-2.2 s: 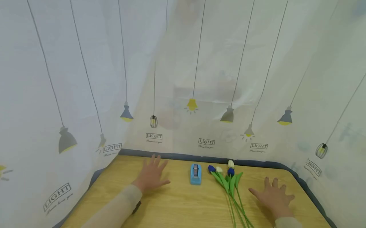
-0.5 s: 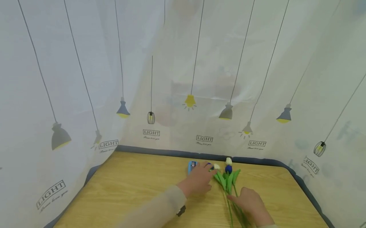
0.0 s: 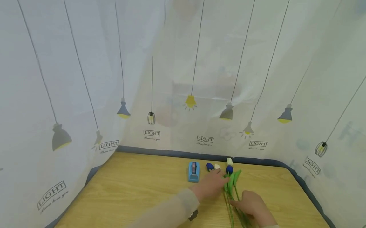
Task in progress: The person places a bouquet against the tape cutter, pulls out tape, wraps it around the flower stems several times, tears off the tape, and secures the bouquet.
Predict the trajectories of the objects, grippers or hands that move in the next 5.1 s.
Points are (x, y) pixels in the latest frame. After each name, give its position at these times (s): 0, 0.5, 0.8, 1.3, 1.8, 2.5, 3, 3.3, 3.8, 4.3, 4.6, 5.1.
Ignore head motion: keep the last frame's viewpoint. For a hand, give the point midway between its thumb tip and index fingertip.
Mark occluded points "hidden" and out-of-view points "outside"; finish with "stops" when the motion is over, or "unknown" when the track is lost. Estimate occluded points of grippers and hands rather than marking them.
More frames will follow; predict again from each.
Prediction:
left hand: (224, 180) (231, 192) (231, 194) (229, 191) (229, 188) (232, 190) (232, 190) (231, 189) (231, 187) (233, 184) (232, 185) (229, 185)
right hand: (234, 199) (236, 201) (236, 200) (233, 199) (239, 202) (241, 203) (243, 206) stops

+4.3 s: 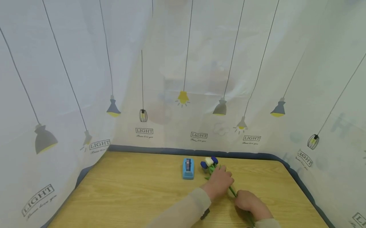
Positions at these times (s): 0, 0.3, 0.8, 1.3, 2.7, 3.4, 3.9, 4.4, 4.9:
bouquet of blue and white tulips: (230, 187) (230, 186) (227, 185) (221, 183) (187, 187) (182, 184) (182, 187) (182, 188) (182, 185)
left hand: (227, 180) (227, 181) (224, 181) (217, 178) (187, 184) (181, 181) (180, 184) (180, 186) (181, 181)

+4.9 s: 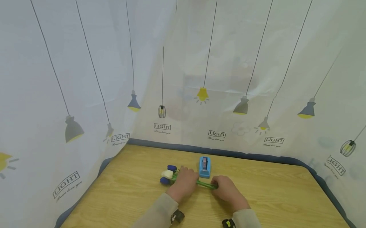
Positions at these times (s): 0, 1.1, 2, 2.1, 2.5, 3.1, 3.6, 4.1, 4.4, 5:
left hand: (197, 179) (199, 179) (200, 171) (200, 170) (200, 159) (199, 161) stops
right hand: (211, 185) (209, 185) (208, 179) (208, 179) (208, 179) (210, 176) (211, 175) (211, 165) (209, 164) (205, 166)

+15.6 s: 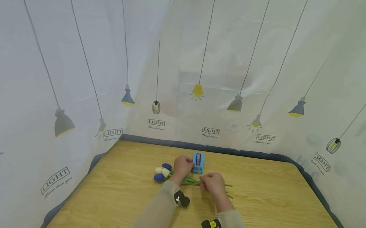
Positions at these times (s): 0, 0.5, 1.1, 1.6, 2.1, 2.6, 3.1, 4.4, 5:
right hand: (200, 176) (198, 182) (199, 182) (199, 182) (200, 181) (208, 179) (210, 183) (205, 183) (204, 180)

